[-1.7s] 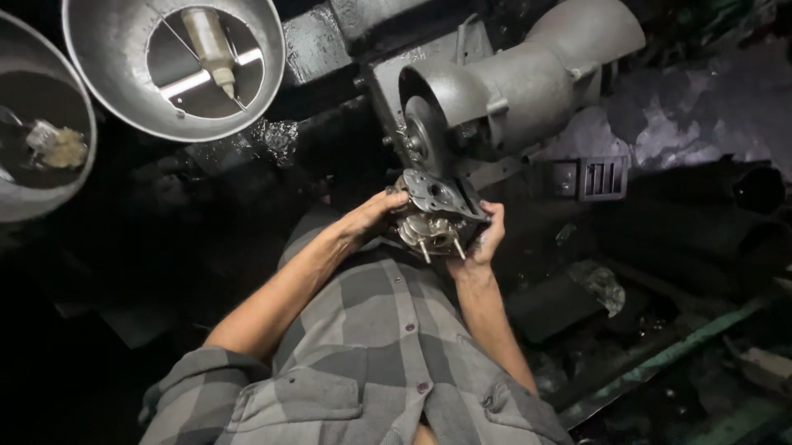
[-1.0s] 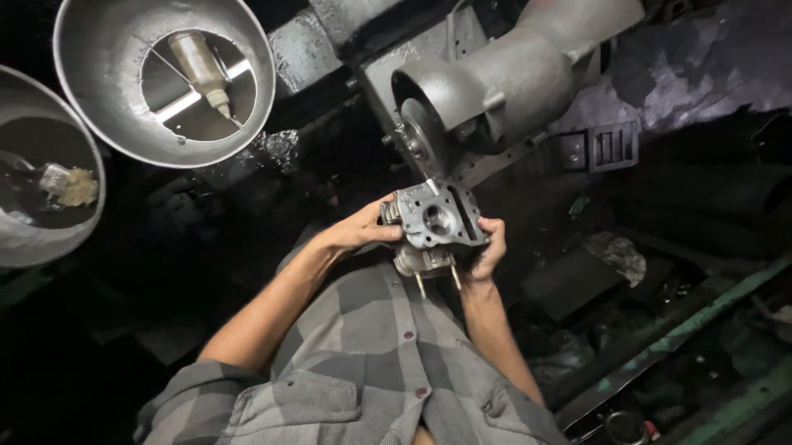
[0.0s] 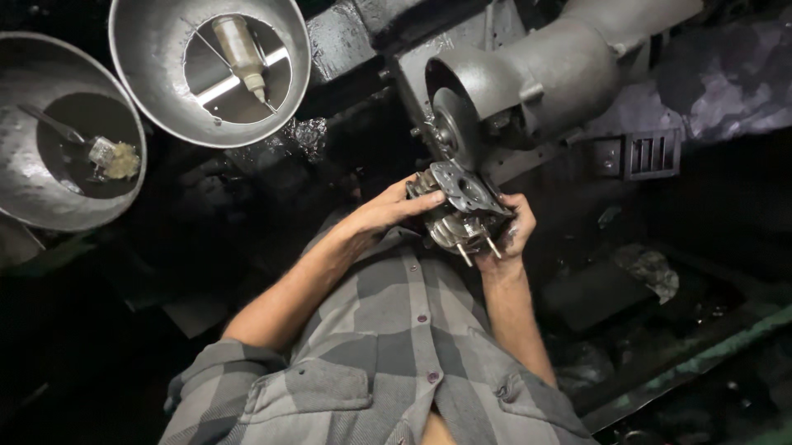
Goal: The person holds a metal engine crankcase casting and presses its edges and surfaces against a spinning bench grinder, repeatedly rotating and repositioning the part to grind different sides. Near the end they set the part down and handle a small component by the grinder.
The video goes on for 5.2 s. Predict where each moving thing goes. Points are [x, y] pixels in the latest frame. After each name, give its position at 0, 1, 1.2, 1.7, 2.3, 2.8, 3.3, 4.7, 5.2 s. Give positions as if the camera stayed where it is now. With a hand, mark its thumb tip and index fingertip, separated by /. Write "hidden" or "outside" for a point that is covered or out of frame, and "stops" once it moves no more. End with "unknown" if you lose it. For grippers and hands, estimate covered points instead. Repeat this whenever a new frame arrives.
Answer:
metal engine casting: [458, 209] [453, 209] [448, 206] [461, 216] [459, 213] [445, 210] [444, 212] [432, 226] [443, 212]
left hand: [441, 199]/[453, 183] [433, 194]/[436, 184] [427, 179]/[434, 183] [447, 192]/[427, 184] [442, 201]/[419, 185] [425, 204]/[407, 186] [430, 211]/[409, 183] [369, 193]/[425, 187] [396, 201]/[430, 189]
right hand: [508, 193]/[471, 185] [502, 202]/[471, 192] [500, 198]/[475, 192] [507, 206]/[477, 194] [503, 198]/[466, 189] [492, 187]/[460, 184] [492, 197]/[459, 192] [483, 231]/[458, 194] [484, 199]/[472, 198]

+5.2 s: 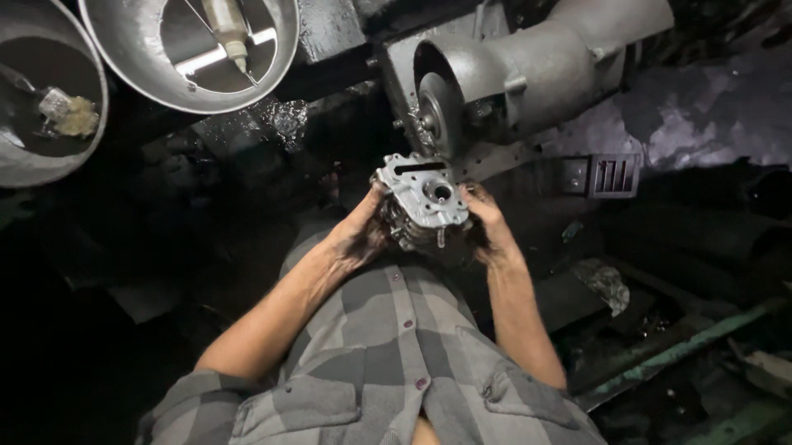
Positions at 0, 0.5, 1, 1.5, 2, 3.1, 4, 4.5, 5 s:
metal engine casting: [423, 201] [422, 198] [433, 193] [450, 207] [484, 225] [464, 215] [451, 236] [484, 213] [490, 205]
left hand: [378, 183]/[413, 178] [378, 180]/[419, 180] [388, 176]/[419, 163] [417, 176]/[441, 176] [454, 207]/[470, 186] [461, 195]/[474, 193] [428, 246]/[448, 202] [454, 213]/[482, 208] [461, 200]/[499, 196]
right hand: [464, 192]/[452, 192] [462, 188]/[451, 186] [476, 196]/[461, 188] [491, 216]/[476, 207] [514, 248]/[518, 229] [475, 234]/[503, 221] [438, 264]/[491, 250] [454, 237]/[490, 238] [459, 232]/[479, 236]

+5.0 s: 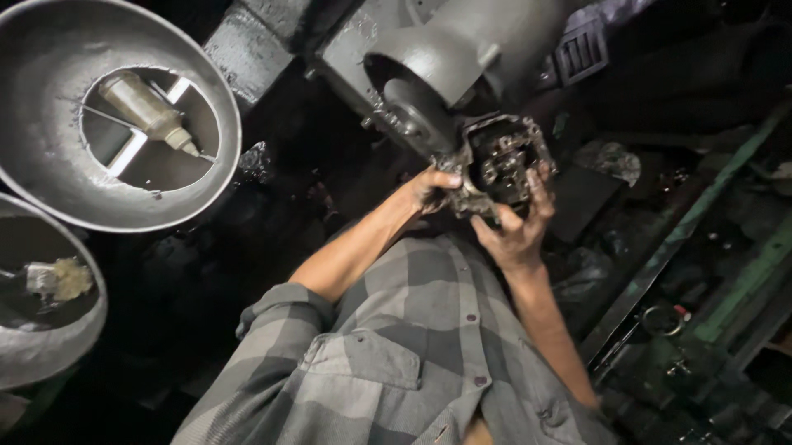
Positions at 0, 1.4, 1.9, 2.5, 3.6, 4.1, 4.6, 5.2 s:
metal engine casting: [495, 167] [479, 175] [465, 177] [442, 209] [441, 182] [469, 202] [411, 250] [446, 197]
left hand: [466, 176]/[499, 152] [434, 179]/[459, 143] [430, 174]/[453, 145] [415, 239]/[407, 180] [451, 184]/[398, 157] [425, 232]/[432, 206] [370, 212]/[409, 194] [425, 202]/[400, 165]
right hand: [476, 203]/[500, 204] [476, 211]/[512, 165] [466, 209]/[499, 163] [463, 241]/[478, 193] [469, 169]/[441, 154] [523, 201]/[492, 163] [449, 246]/[408, 196] [484, 208]/[463, 176]

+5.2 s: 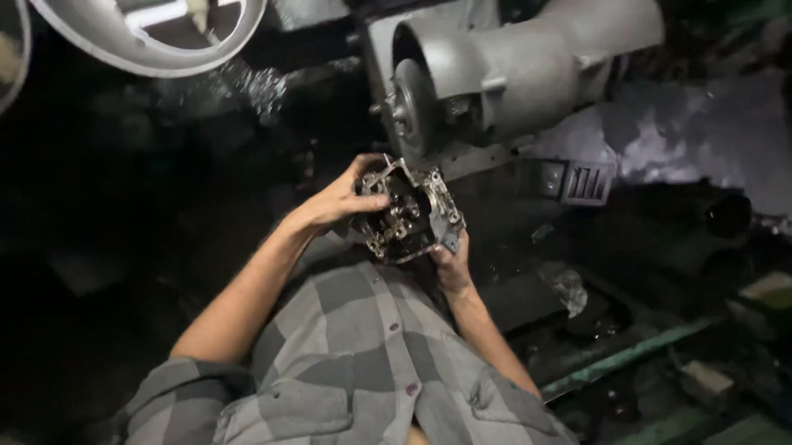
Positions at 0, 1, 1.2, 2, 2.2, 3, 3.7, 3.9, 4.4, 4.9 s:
metal engine casting: [407, 210] [440, 214] [444, 204] [411, 182] [380, 180] [369, 189] [373, 179] [376, 179] [389, 189] [400, 190]
left hand: [386, 201]/[385, 160] [407, 206]/[434, 187] [408, 192]/[438, 175] [380, 162]/[416, 176] [353, 166]/[367, 161] [354, 225]/[354, 154] [375, 211]/[369, 146] [373, 208]/[368, 144] [370, 219]/[382, 156] [381, 218]/[390, 160]
right hand: [433, 237]/[433, 204] [457, 223]/[483, 191] [444, 212]/[488, 181] [424, 184]/[448, 155] [403, 187]/[420, 159] [401, 186]/[384, 158] [411, 174]/[388, 165] [411, 174]/[389, 163] [418, 186]/[430, 162] [425, 182]/[438, 161]

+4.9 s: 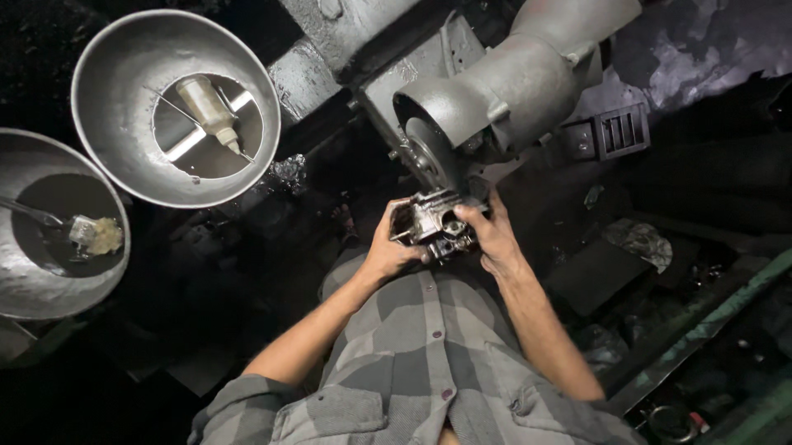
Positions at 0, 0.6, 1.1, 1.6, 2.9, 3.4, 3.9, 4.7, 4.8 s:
metal engine casting: [439, 222] [453, 223] [455, 231] [459, 221] [472, 234] [468, 225] [444, 223] [434, 215] [438, 217]
left hand: [432, 255]/[420, 199] [443, 256]/[431, 201] [435, 263]/[427, 201] [448, 253]/[431, 199] [444, 222]/[428, 200] [434, 215]/[443, 201] [425, 206]/[442, 211] [407, 201]/[417, 191] [412, 198]/[420, 191]
right hand: [460, 209]/[464, 182] [480, 209]/[477, 188] [477, 223]/[471, 200] [482, 206]/[483, 184] [506, 234]/[502, 204] [477, 246]/[500, 212] [458, 237]/[481, 206] [447, 227]/[470, 212] [446, 227]/[469, 212]

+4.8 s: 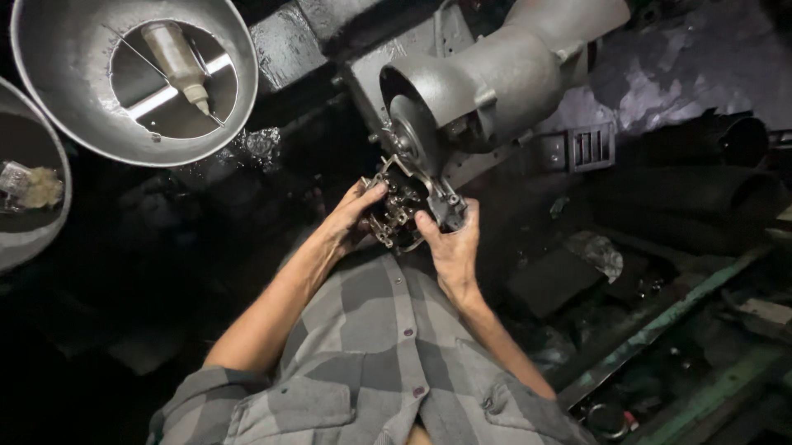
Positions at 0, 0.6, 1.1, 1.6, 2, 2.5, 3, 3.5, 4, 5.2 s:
metal engine casting: [411, 205] [421, 210] [485, 247] [436, 219] [431, 210] [419, 202] [433, 214] [439, 224] [446, 205] [452, 218]
left hand: [387, 183]/[396, 178] [394, 191]/[404, 187] [450, 268]/[465, 199] [405, 215]/[419, 187] [390, 183]/[430, 191] [383, 165]/[426, 176] [395, 177]/[439, 192] [403, 219]/[431, 187] [406, 196]/[441, 188] [417, 216]/[428, 197]
right hand: [419, 215]/[442, 203] [432, 213]/[452, 202] [489, 272]/[531, 241] [435, 246]/[470, 203] [424, 226]/[460, 200] [415, 202]/[451, 183] [422, 231]/[462, 205] [435, 254]/[474, 213] [445, 213]/[469, 176] [459, 239]/[487, 202]

